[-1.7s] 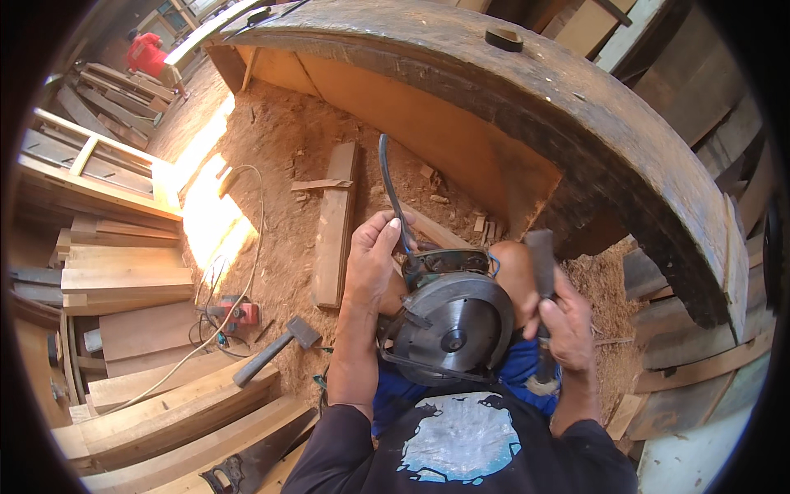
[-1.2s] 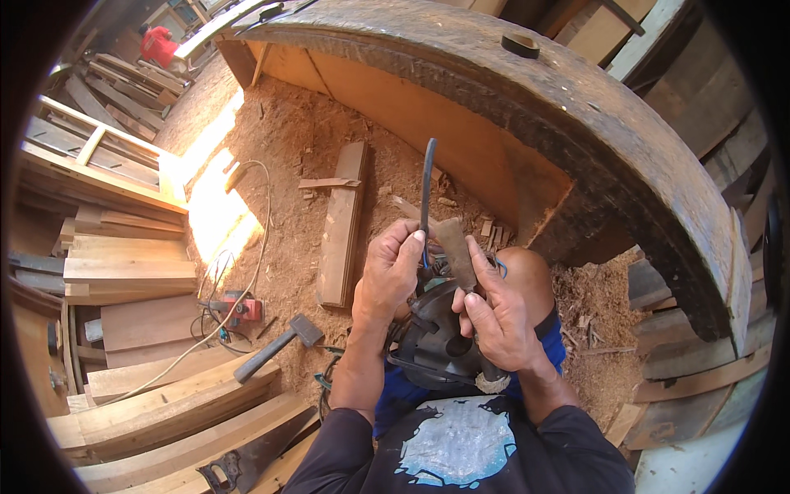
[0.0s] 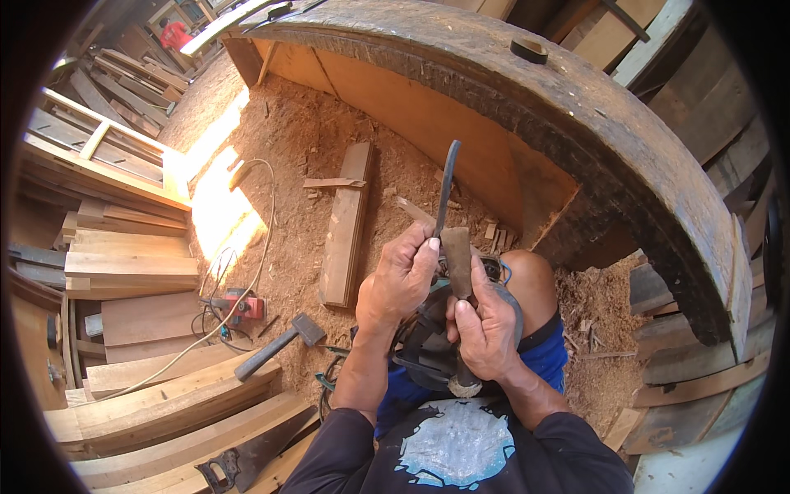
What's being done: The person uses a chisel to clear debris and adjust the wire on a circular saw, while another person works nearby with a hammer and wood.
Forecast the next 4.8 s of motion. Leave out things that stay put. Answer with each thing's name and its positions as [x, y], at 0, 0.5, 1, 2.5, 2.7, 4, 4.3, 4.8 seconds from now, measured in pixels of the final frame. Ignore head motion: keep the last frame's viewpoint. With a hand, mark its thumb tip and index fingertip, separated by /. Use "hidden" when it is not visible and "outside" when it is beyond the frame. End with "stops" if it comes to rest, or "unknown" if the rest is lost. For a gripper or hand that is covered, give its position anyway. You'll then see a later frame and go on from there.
wide steel chisel: [463, 306] [547, 261] [513, 246] [689, 176] stops
black power cord with blue wire: [443, 201] [445, 216] [393, 203] [391, 211] [396, 215] [432, 203] [446, 212] [436, 231]
left hand: [435, 240]/[447, 242] [437, 257]/[446, 257] [399, 240]/[407, 232] [395, 243]/[386, 250] [400, 249]/[390, 256] [419, 243]/[416, 242] [417, 242]/[417, 236] [445, 254]/[446, 252]
right hand: [464, 306]/[469, 250] [547, 258]/[565, 199] [506, 241]/[505, 189] [399, 269]/[420, 240] [406, 265]/[421, 249] [432, 243]/[435, 246] [444, 235]/[451, 226] [451, 233]/[452, 227]

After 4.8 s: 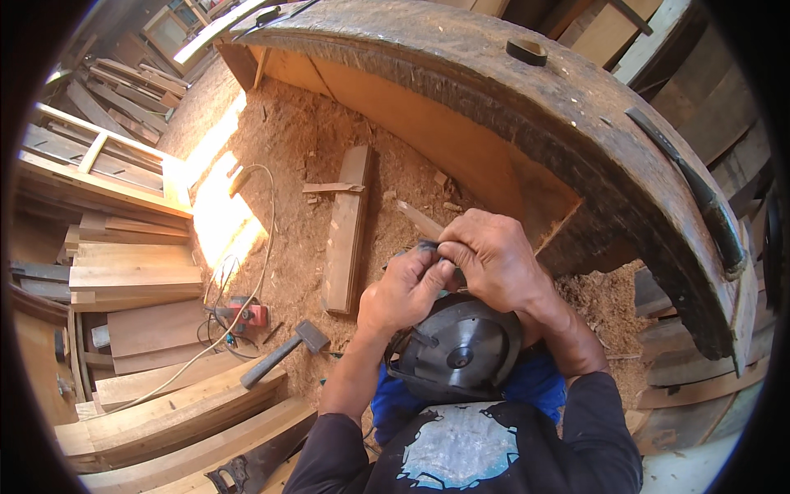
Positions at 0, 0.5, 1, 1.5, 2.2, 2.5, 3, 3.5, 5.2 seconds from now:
black power cord with blue wire: [432, 247] [448, 248] [434, 256] [458, 256] [425, 254] [442, 243] [438, 230] [411, 235] [407, 220]
left hand: [442, 268]/[443, 266] [439, 267]/[447, 279] [438, 269]/[445, 277] [445, 262]/[445, 272] [425, 271]/[434, 279] [411, 255]/[424, 252] [416, 262]/[421, 257] [398, 255]/[412, 262] [392, 250]/[410, 243]
right hand: [446, 250]/[448, 243] [453, 242]/[455, 255] [452, 268]/[457, 246] [450, 228]/[450, 236] [449, 247]/[441, 236] [473, 257]/[472, 245] [455, 220]/[466, 199] [418, 278]/[427, 270] [699, 209]/[703, 175]

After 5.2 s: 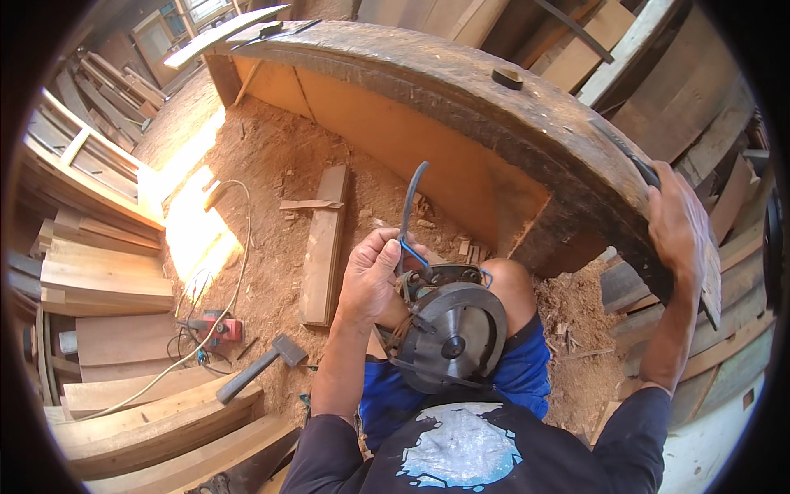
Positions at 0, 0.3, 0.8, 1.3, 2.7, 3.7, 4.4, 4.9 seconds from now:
wide steel chisel: [650, 177] [560, 264] [453, 306] [446, 312] [487, 272] [419, 257] stops
black power cord with blue wire: [406, 215] [406, 217] [402, 210] hidden [398, 221] [410, 250] [409, 245] [411, 252]
right hand: [652, 192]/[654, 166] [565, 281]/[548, 249] [455, 323]/[435, 306] [447, 328]/[429, 314] [485, 284]/[469, 269] [411, 282]/[413, 282] [410, 287]/[418, 283] [417, 285]/[416, 278]

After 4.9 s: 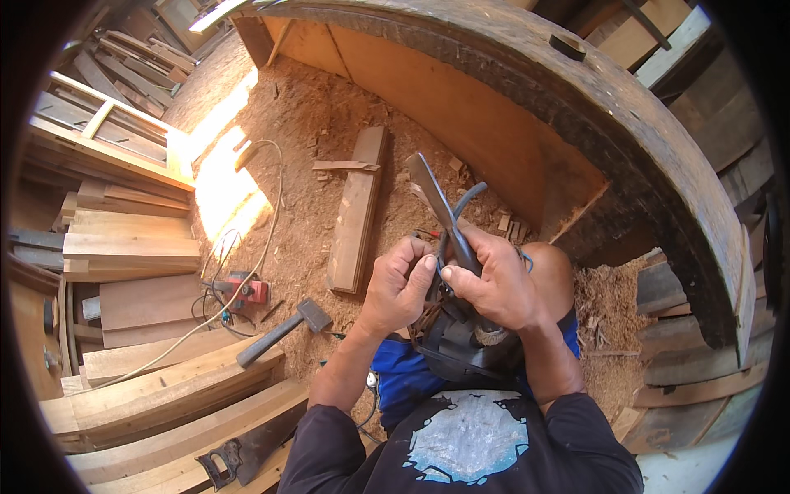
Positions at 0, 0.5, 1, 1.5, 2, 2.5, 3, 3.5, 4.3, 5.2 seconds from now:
wide steel chisel: [457, 242] [486, 318] [482, 321] [478, 321] [485, 330] [476, 325] [528, 278] [471, 261] [493, 256] [510, 346]
black power cord with blue wire: [447, 230] [449, 209] [453, 204] [453, 205] [454, 208] [454, 203] [434, 205] [445, 224] [466, 225] [460, 208]
left hand: [432, 258]/[431, 263] [441, 242]/[443, 242] [447, 246]/[445, 242] [447, 249]/[455, 234] [450, 253]/[450, 248] [448, 251]/[450, 243] [431, 249]/[434, 242] [425, 253]/[430, 256] [447, 259]/[446, 268] [445, 248]/[452, 242]
right hand: [450, 269]/[450, 260] [490, 314]/[486, 258] [483, 318]/[474, 265] [478, 317]/[459, 281] [485, 320]/[457, 303] [479, 318]/[450, 298] [514, 271]/[504, 256] [441, 267]/[450, 264] [462, 270]/[468, 267] [499, 321]/[491, 310]

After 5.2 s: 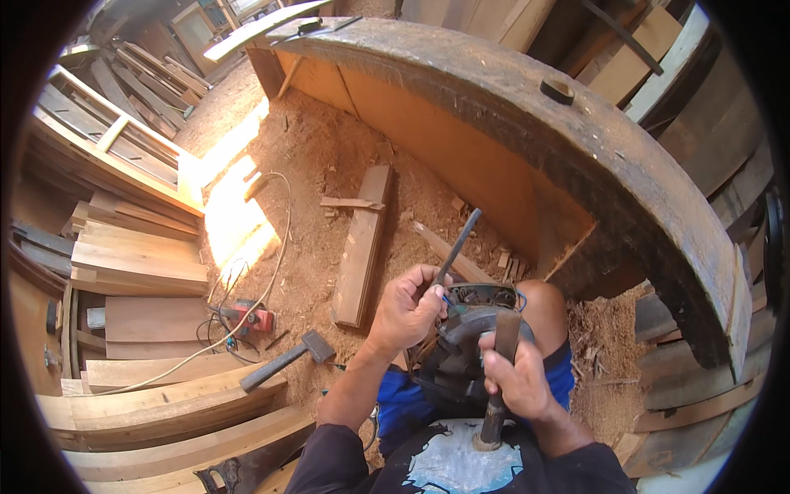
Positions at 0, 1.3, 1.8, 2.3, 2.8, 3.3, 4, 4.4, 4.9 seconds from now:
wide steel chisel: [500, 377] [485, 353] [473, 353] [465, 358] [469, 362] [478, 359] [467, 303] [456, 298] [466, 298]
black power cord with blue wire: [454, 251] [468, 238] [455, 239] [444, 238] [446, 239] [449, 241] [428, 262] [433, 267] [430, 273]
left hand: [441, 288]/[447, 282] [459, 281]/[452, 271] [444, 288]/[440, 277] [435, 290]/[427, 283] [434, 294]/[426, 280] [445, 307]/[436, 296] [415, 297]/[417, 292] [416, 295]/[422, 296] [429, 297]/[430, 296]
right hand: [490, 354]/[483, 344] [488, 341]/[471, 300] [477, 344]/[458, 303] [468, 352]/[448, 309] [475, 352]/[453, 310] [499, 337]/[480, 291] [435, 311]/[448, 265] [434, 307]/[441, 284] [440, 307]/[442, 294]

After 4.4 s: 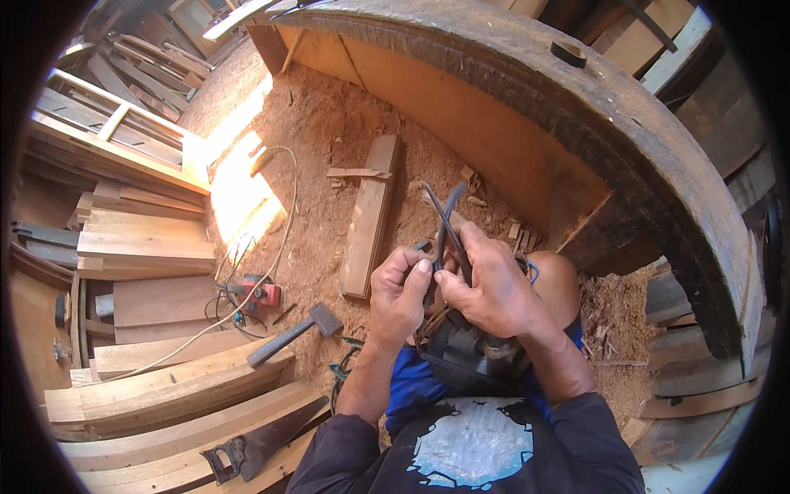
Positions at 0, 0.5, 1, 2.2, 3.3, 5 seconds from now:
wide steel chisel: [467, 267] [477, 267] [482, 269] [495, 260] [494, 328] [484, 334]
black power cord with blue wire: [442, 233] [439, 240] [441, 248] [464, 238] [459, 219] [456, 214]
left hand: [424, 262]/[431, 264] [438, 265]/[439, 264] [441, 279]/[445, 276] [453, 258]/[454, 261] [459, 258]/[461, 246] [456, 263]/[452, 255]
right hand: [443, 275]/[451, 251] [449, 275]/[451, 262] [457, 286]/[458, 266] [470, 264]/[470, 262] [495, 312]/[468, 292] [487, 320]/[460, 306]

